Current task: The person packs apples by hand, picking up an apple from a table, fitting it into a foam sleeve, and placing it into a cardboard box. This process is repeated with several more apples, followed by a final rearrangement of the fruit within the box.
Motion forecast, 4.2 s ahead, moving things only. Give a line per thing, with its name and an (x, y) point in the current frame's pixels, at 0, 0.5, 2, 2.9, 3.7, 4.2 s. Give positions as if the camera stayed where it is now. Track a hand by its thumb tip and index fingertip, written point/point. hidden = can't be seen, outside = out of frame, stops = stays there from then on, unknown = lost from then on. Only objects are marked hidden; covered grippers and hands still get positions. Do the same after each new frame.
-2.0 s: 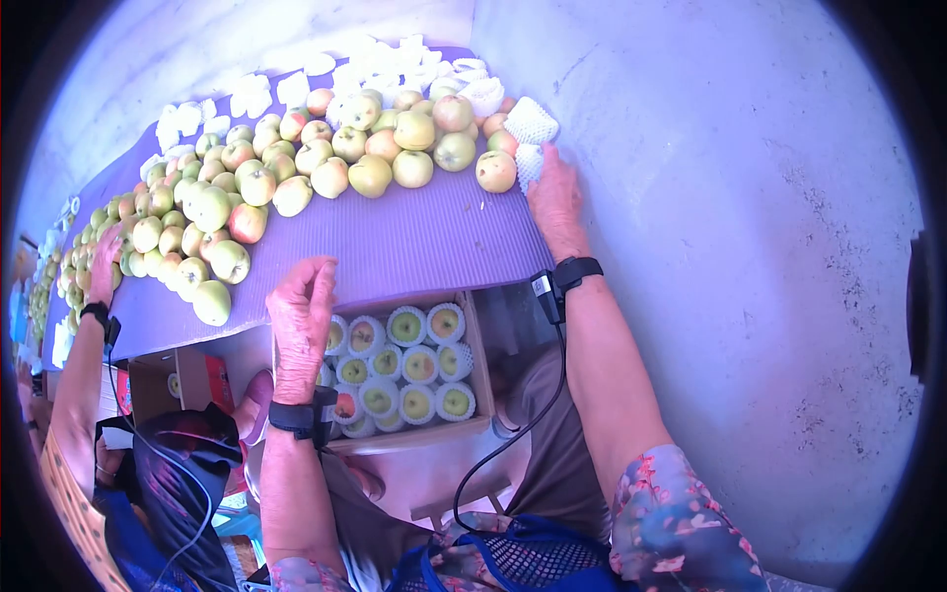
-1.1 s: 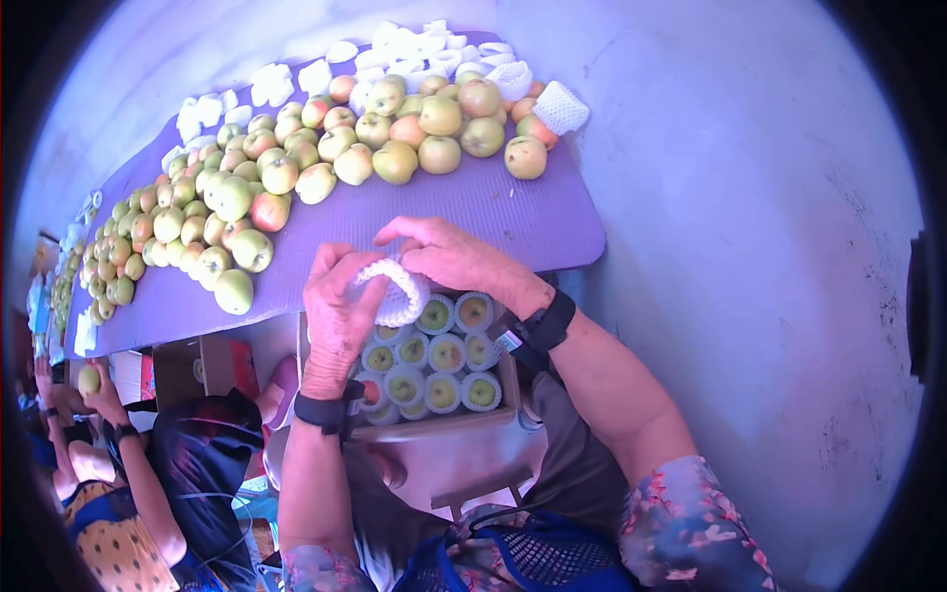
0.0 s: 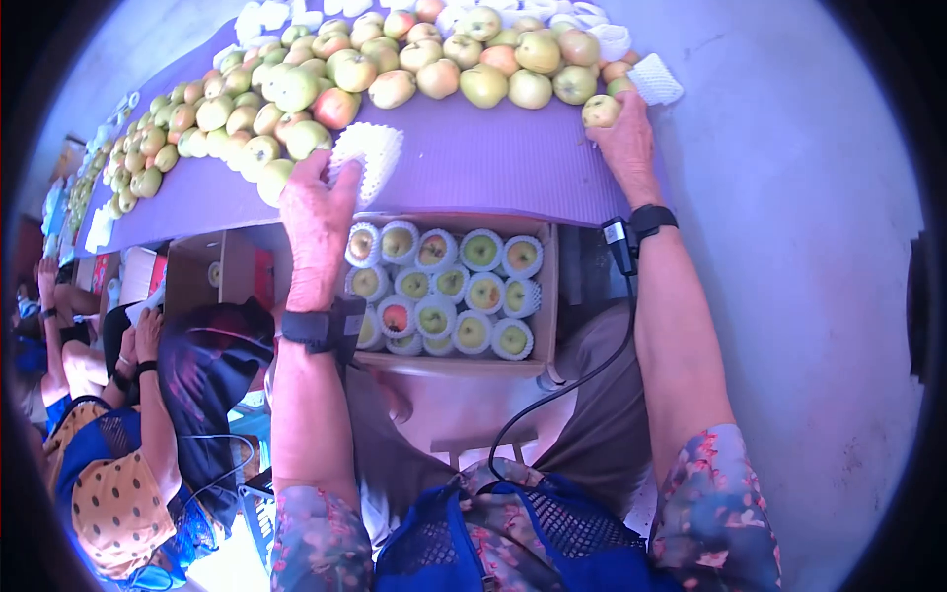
white foam net sleeve: (365, 160) (400, 160) (393, 160) (383, 154) (387, 170) (389, 160)
pale yellow apple: (601, 112) (515, 99) (456, 104) (417, 148) (407, 166) (386, 160)
left hand: (351, 161)/(334, 152) (386, 163)/(368, 151) (382, 168)/(360, 157) (389, 163)/(376, 154) (426, 181)/(392, 149) (388, 174)/(376, 136)
right hand: (589, 128)/(617, 96) (507, 122)/(522, 73) (483, 95)/(442, 76) (398, 182)/(421, 126) (410, 200)/(407, 134) (429, 149)/(419, 146)

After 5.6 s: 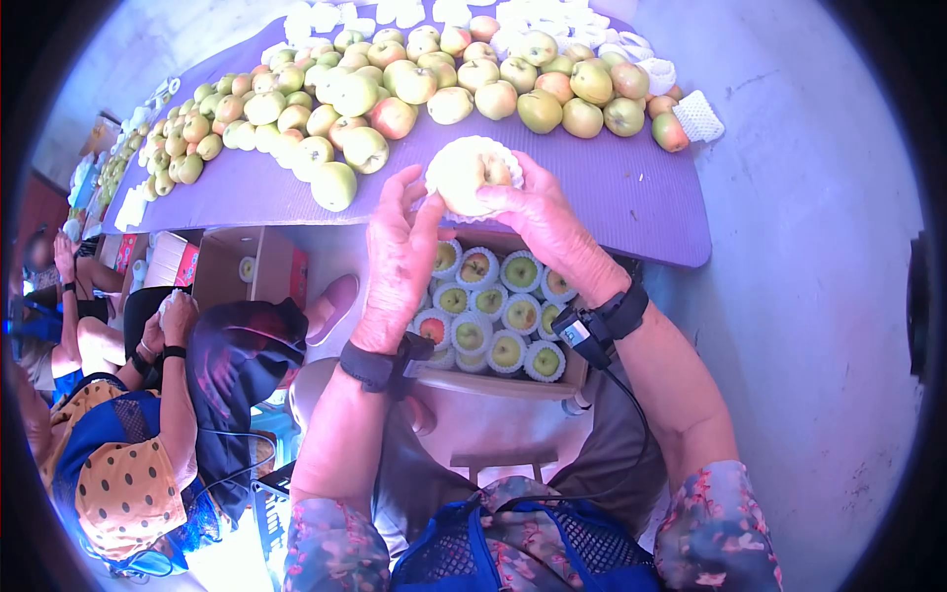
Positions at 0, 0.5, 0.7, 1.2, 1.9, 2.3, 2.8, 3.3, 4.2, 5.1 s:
white foam net sleeve: (473, 178) (476, 186) (475, 186) (469, 193) (463, 226) (453, 193) (458, 196) (460, 201) (446, 227) (421, 252)
pale yellow apple: (472, 176) (476, 183) (475, 183) (469, 188) (462, 219) (450, 189) (455, 194) (457, 199) (450, 224) (423, 250)
left hand: (436, 193)/(425, 168) (432, 216)/(426, 183) (441, 216)/(429, 174) (441, 190)/(431, 182) (466, 220)/(456, 194) (447, 188)/(436, 167) (454, 193)/(441, 174) (451, 194)/(443, 176) (442, 218)/(436, 190) (416, 274)/(407, 246)
right hand: (477, 191)/(479, 154) (472, 196)/(490, 160) (469, 194)/(492, 156) (464, 209)/(482, 150) (466, 238)/(460, 174) (480, 201)/(482, 165) (496, 180)/(490, 169) (495, 235)/(495, 131) (439, 252)/(443, 169) (426, 287)/(413, 202)

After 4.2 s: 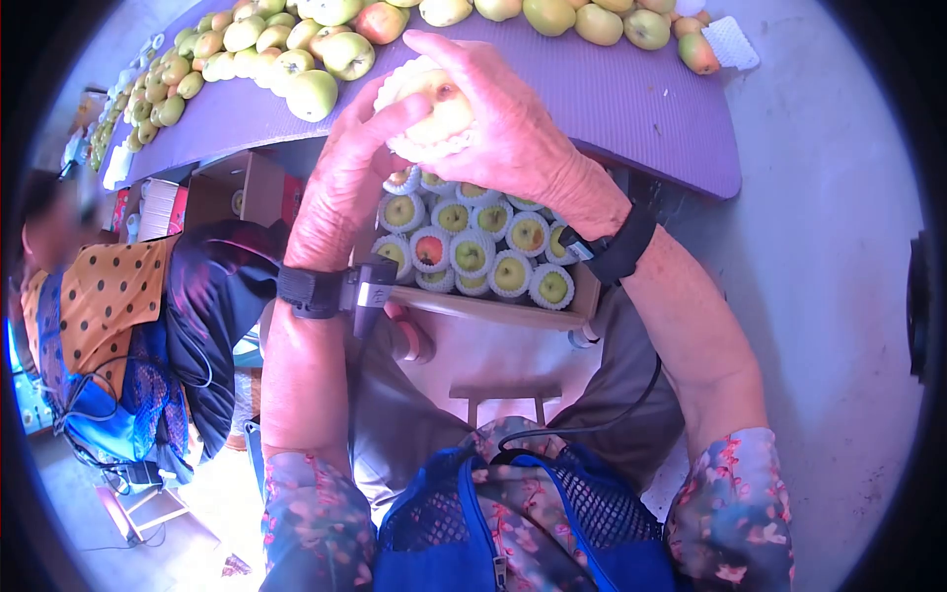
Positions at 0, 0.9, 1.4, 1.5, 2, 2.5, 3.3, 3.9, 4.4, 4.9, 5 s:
white foam net sleeve: (426, 112) (398, 146) (386, 148) (380, 150) (373, 155) (367, 183) (399, 212) stops
pale yellow apple: (431, 108) (400, 144) (384, 148) (376, 153) (371, 162) (365, 188) (396, 212) stops
left hand: (417, 97)/(419, 79) (388, 170)/(385, 144) (408, 166)/(353, 129) (402, 170)/(345, 131) (426, 171)/(345, 137) (401, 195)/(341, 168) (413, 225)/(372, 203) (411, 224)/(373, 201) (408, 221)/(368, 192) (409, 225)/(376, 188) (408, 225)/(375, 188)
right hand: (418, 144)/(415, 37) (404, 188)/(385, 87) (411, 93)/(395, 70) (415, 82)/(390, 73) (401, 89)/(378, 92) (403, 107)/(403, 86) (430, 129)/(424, 147) (426, 169)/(425, 170) (427, 190)/(440, 190) (428, 198)/(435, 186) (428, 196)/(433, 187)

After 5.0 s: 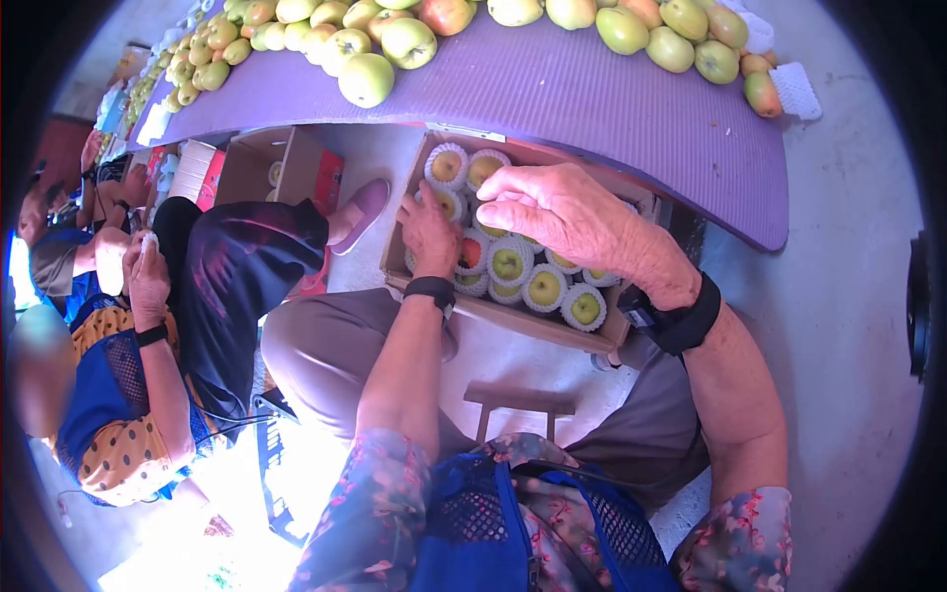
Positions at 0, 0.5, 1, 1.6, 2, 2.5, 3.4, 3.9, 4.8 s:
white foam net sleeve: (447, 204) (445, 204) (448, 204) (449, 208) (470, 213) (475, 207) (478, 211) (479, 213) hidden
pale yellow apple: (444, 204) (442, 204) (445, 204) (448, 208) (471, 213) (475, 207) (478, 211) (479, 213) hidden
left hand: (450, 225)/(421, 183) (452, 226)/(422, 186) (441, 221)/(426, 185) (450, 228)/(431, 179) (480, 238)/(455, 185) (476, 226)/(463, 195) (483, 234)/(455, 187) (485, 235)/(457, 193) (555, 186)/(528, 212)
right hand: (487, 213)/(491, 200) (509, 184)/(510, 173) (514, 208)/(518, 185) (514, 216)/(523, 196) (518, 220)/(527, 194) (528, 207)/(532, 183) (539, 200)/(558, 184) (535, 205)/(543, 184) (554, 179)/(553, 150)

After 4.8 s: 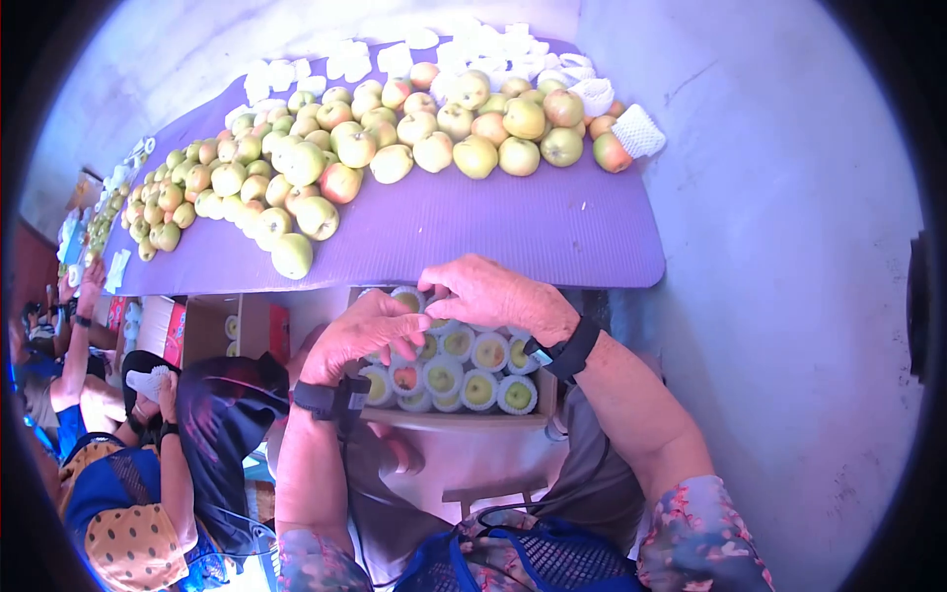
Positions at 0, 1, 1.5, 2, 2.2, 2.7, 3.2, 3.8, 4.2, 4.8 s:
white foam net sleeve: (638, 132) (638, 132) (636, 127) (491, 150) (414, 243) (387, 249) (376, 246) (396, 243) (424, 273) (410, 247)
yellow-green apple: (524, 118) (524, 118) (524, 118) (524, 118) (524, 118) (524, 118) (524, 115) (465, 143) (415, 232) (476, 179)
left hand: (428, 321)/(421, 341) (430, 254)/(441, 261) (446, 271)/(454, 274) (406, 228)/(406, 219) (400, 234)/(374, 210) (369, 244)/(360, 231) (360, 241)/(349, 231) (378, 241)/(362, 241) (398, 240)/(394, 240) (388, 234)/(379, 242)
right hand: (432, 312)/(430, 289) (559, 168)/(574, 128) (618, 154)/(630, 129) (521, 195)/(512, 171) (447, 282)/(435, 265) (431, 269)/(414, 244) (526, 130)/(510, 99) (448, 164)/(469, 111) (406, 259)/(412, 195) (487, 154)/(462, 148)

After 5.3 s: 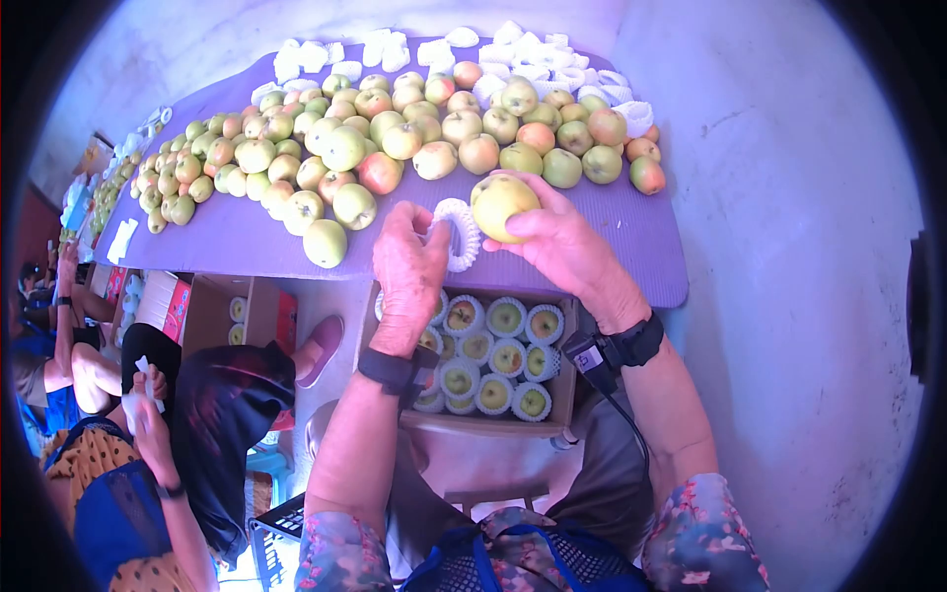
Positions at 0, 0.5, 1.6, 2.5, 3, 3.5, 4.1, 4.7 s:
white foam net sleeve: (456, 234) (455, 257) (442, 267) (446, 246) (454, 239) (466, 240) (467, 243) (437, 242)
yellow-green apple: (505, 207) (471, 233) (451, 255) (445, 247) (452, 242) (463, 242) (467, 244) (437, 242)
left hand: (443, 227)/(425, 229) (439, 223)/(435, 229) (439, 246)/(427, 227) (443, 260)/(424, 212) (451, 252)/(432, 215) (431, 233)/(434, 223) (435, 251)/(421, 225) (422, 229)/(430, 211)
right hand: (509, 216)/(493, 181) (465, 259)/(463, 204) (448, 278)/(437, 230) (479, 227)/(473, 220) (459, 262)/(471, 212) (462, 259)/(463, 214) (458, 257)/(471, 213) (449, 307)/(451, 194)

